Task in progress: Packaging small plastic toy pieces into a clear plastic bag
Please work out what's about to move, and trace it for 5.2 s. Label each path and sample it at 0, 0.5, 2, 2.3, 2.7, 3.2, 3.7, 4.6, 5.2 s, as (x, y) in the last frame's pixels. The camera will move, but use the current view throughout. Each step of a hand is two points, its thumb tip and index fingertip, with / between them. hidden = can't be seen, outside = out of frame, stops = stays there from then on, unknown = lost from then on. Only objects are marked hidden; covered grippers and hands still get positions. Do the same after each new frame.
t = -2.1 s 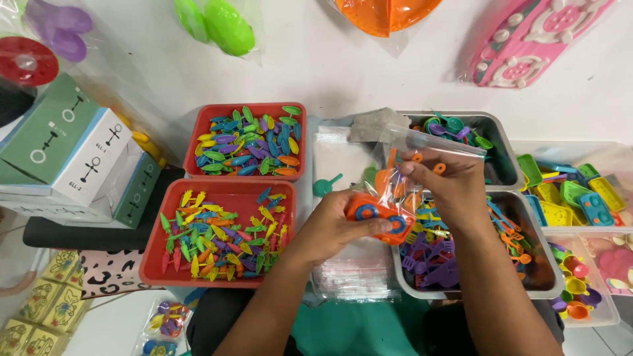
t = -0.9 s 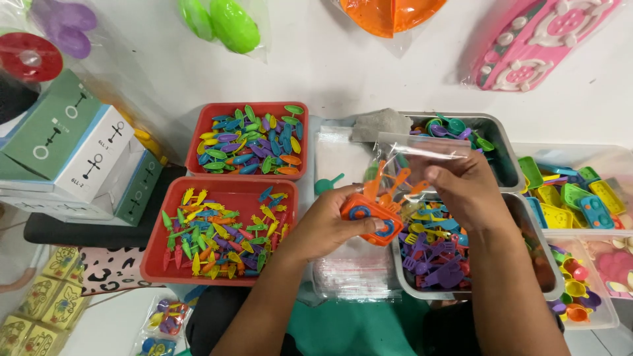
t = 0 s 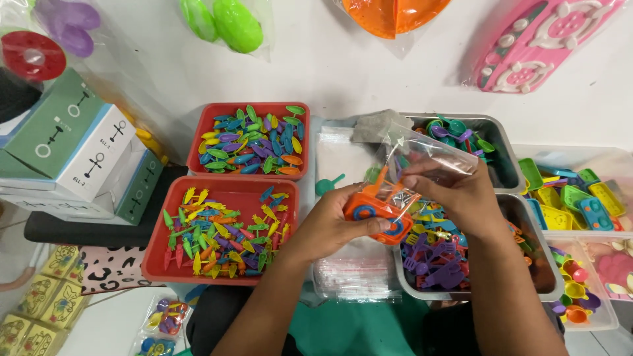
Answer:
clear plastic bag with orange toy stove: (401, 184) (411, 188) (350, 208) (344, 209) (341, 208) (339, 208) (344, 212) (342, 214) (340, 216)
pair of small green toy vegetables: hidden (360, 186) (360, 186) (360, 186) (371, 181) (389, 173) (359, 163) (352, 168) (333, 180)
left hand: (391, 226)/(394, 194) (396, 232)/(400, 205) (337, 167)/(348, 149) (337, 164)/(345, 151) (336, 163)/(343, 150) (333, 165)/(339, 150) (356, 187)/(362, 166) (360, 192)/(367, 166) (358, 189)/(367, 174)
right hand: (407, 183)/(411, 173) (434, 163)/(429, 161) (371, 240)/(350, 218) (392, 189)/(386, 174) (366, 188)/(367, 178) (405, 176)/(400, 162) (374, 164)/(369, 153) (365, 160)/(357, 150) (355, 172)/(331, 165)

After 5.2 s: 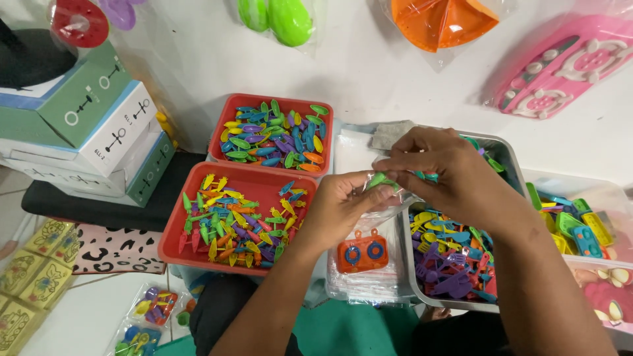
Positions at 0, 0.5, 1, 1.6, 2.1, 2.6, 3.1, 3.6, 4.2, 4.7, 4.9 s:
clear plastic bag with orange toy stove: (370, 218) (380, 213) (390, 214) (471, 190) (477, 182) (456, 169) (445, 182) (422, 202) (420, 209) (428, 199) (409, 209)
pair of small green toy vegetables: (381, 181) (390, 179) (392, 200) (447, 192) (437, 225) (434, 218) (431, 218) (431, 217) (426, 230) (431, 222) (423, 240)
left hand: (390, 194)/(397, 180) (386, 180)/(406, 165) (389, 180)/(409, 169) (427, 259)/(441, 221) (430, 249)/(435, 229) (422, 248)/(424, 200) (420, 235)/(417, 211) (419, 217)/(414, 211) (419, 217)/(414, 220) (412, 231)/(411, 214) (417, 213)/(416, 175)
right hand: (393, 176)/(370, 167) (379, 220)/(379, 208) (380, 235)/(385, 218) (439, 211)/(448, 195) (465, 187)/(465, 171) (437, 205)/(440, 196) (443, 191)/(439, 186) (432, 210)/(435, 191) (426, 227)/(430, 211) (447, 190)/(436, 187) (421, 203)/(408, 211)

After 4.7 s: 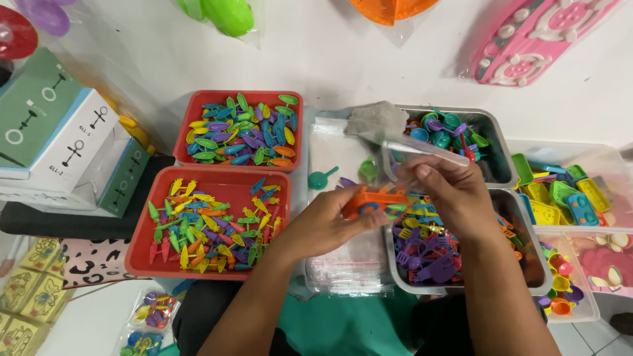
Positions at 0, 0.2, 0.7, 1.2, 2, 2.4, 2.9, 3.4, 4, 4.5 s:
clear plastic bag with orange toy stove: (398, 185) (377, 197) (351, 216) (340, 207) (351, 211) (359, 214) (358, 217) (355, 216) (354, 212) (354, 208)
pair of small green toy vegetables: (395, 211) (385, 231) (359, 258) (348, 249) (353, 242) (358, 242) (359, 244) (359, 246) stops
pair of small purple toy vegetables: (347, 183) (347, 183) (347, 183) (347, 183) (404, 173) (394, 168) (385, 175) (384, 177) (372, 180) (365, 175)
left hand: (379, 221)/(381, 202) (380, 202)/(381, 160) (348, 170)/(358, 162) (346, 169)/(355, 164) (365, 182)/(369, 170) (379, 199)/(382, 183) (382, 201)/(384, 180) (383, 201)/(385, 189) (378, 194)/(384, 179) (368, 184)/(376, 162)
right hand: (419, 173)/(407, 170) (392, 190)/(379, 199) (404, 174)/(388, 180) (367, 190)/(369, 181) (412, 180)/(410, 167) (403, 174)/(406, 167) (396, 184)/(390, 171) (399, 182)/(385, 165) (377, 209)/(380, 156) (379, 206)/(418, 107)

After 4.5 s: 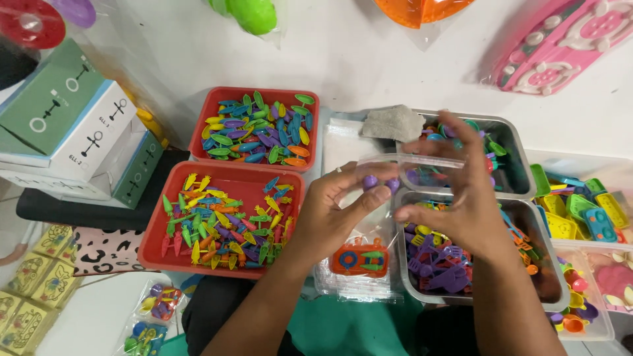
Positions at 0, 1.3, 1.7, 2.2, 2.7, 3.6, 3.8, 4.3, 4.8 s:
clear plastic bag with orange toy stove: (371, 218) (460, 180) (447, 170) (435, 171) (431, 178) (424, 185) (427, 181) (416, 181) (382, 204)
pair of small green toy vegetables: (372, 261) (414, 264) (415, 260) (405, 252) (403, 247) (413, 229) (418, 221) (417, 218) (388, 255)
pair of small purple toy vegetables: (381, 183) (450, 171) (415, 183) (410, 188) (402, 210) (397, 202) (407, 196) (395, 213) (365, 252)
left hand: (387, 194)/(395, 172) (414, 249)/(427, 229) (414, 243)/(426, 227) (407, 237)/(417, 218) (406, 233)/(412, 221) (402, 237)/(402, 200) (406, 250)/(412, 203) (411, 247)/(411, 209) (390, 194)/(393, 180)
right hand: (395, 217)/(440, 117) (476, 183)/(459, 159) (454, 176)/(436, 140) (452, 172)/(444, 170) (416, 217)/(403, 197) (413, 201)/(411, 194) (430, 184)/(428, 173) (426, 183)/(427, 163) (381, 230)/(372, 217)

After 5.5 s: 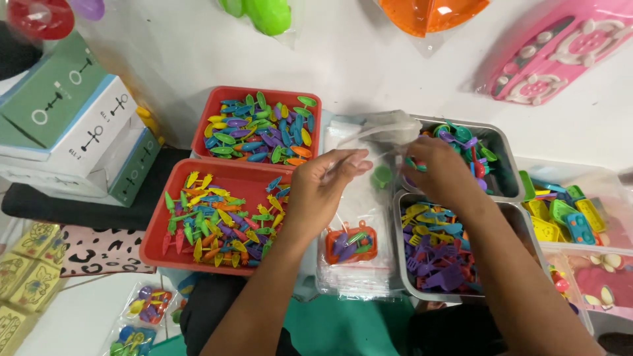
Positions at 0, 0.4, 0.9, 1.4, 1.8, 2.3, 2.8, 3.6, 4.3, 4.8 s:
clear plastic bag with orange toy stove: (358, 203) (356, 202) (364, 213) (367, 212) (368, 215) (368, 205) (374, 191) (443, 169) (423, 160) (430, 156)
pair of small green toy vegetables: (360, 242) (357, 242) (364, 240) (364, 241) (367, 241) (367, 247) (373, 235) (428, 241) (412, 215) (417, 219)
pair of small purple toy vegetables: (343, 247) (340, 247) (348, 244) (350, 248) (350, 249) (347, 249) (356, 233) (404, 240) (391, 219) (390, 223)
small green toy pot: (382, 175) (387, 168) (422, 156) (405, 171) (393, 180) (378, 183) (383, 193) (432, 189) (410, 182) (415, 186)
left hand: (360, 163)/(369, 158) (357, 165)/(368, 161) (390, 194)/(393, 178) (395, 198)/(398, 182) (399, 201)/(404, 179) (380, 179)/(392, 162) (386, 224)/(377, 136) (412, 229)/(419, 206) (407, 211)/(405, 195) (407, 221)/(403, 200)
right hand: (402, 169)/(402, 161) (402, 164)/(407, 163) (431, 167)/(445, 173) (410, 185)/(419, 184) (408, 197)/(397, 187) (406, 217)/(461, 126) (384, 225)/(380, 193) (464, 159)/(445, 141) (430, 186)/(425, 162) (416, 192)/(412, 169)

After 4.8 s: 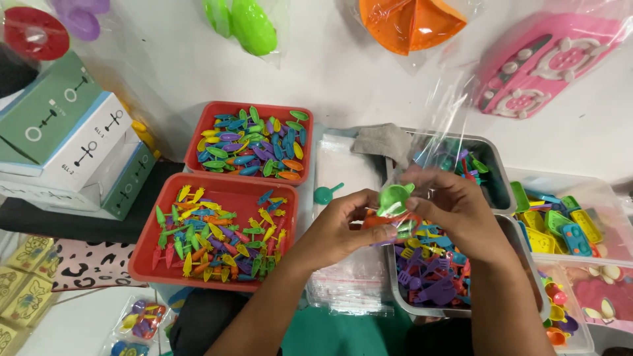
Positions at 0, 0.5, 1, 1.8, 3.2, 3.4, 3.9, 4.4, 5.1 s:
clear plastic bag with orange toy stove: (415, 168) (422, 154) (330, 113) (373, 132) (414, 208) (412, 209) (413, 209) (429, 209) (431, 199)
pair of small green toy vegetables: (405, 230) (397, 240) (327, 183) (364, 210) hidden hidden hidden (394, 275) hidden
pair of small purple toy vegetables: (377, 235) (376, 239) (313, 189) hidden hidden hidden hidden (373, 266) hidden
small green toy pot: (395, 200) (382, 206) (302, 162) (342, 188) (383, 236) (386, 237) (386, 241) (394, 246) (382, 230)
teal toy frying pan: (323, 195) (323, 195) (323, 195) hidden (611, 152) (627, 149) (627, 159) (603, 155) (591, 154)
left hand: (394, 233)/(390, 211) (395, 232)/(394, 204) (322, 177)/(317, 157) (360, 206)/(361, 182) (396, 251)/(399, 234) (394, 250)/(395, 233) (392, 253)/(395, 231) (394, 254)/(402, 236) (407, 245)/(410, 227)
right hand: (404, 204)/(399, 181) (407, 193)/(405, 182) (357, 207)/(356, 194) (332, 198)/(335, 190) (581, 166)/(597, 161) (555, 159)/(560, 157) (511, 170)/(515, 165) (573, 159)/(579, 153) (615, 163)/(619, 155)

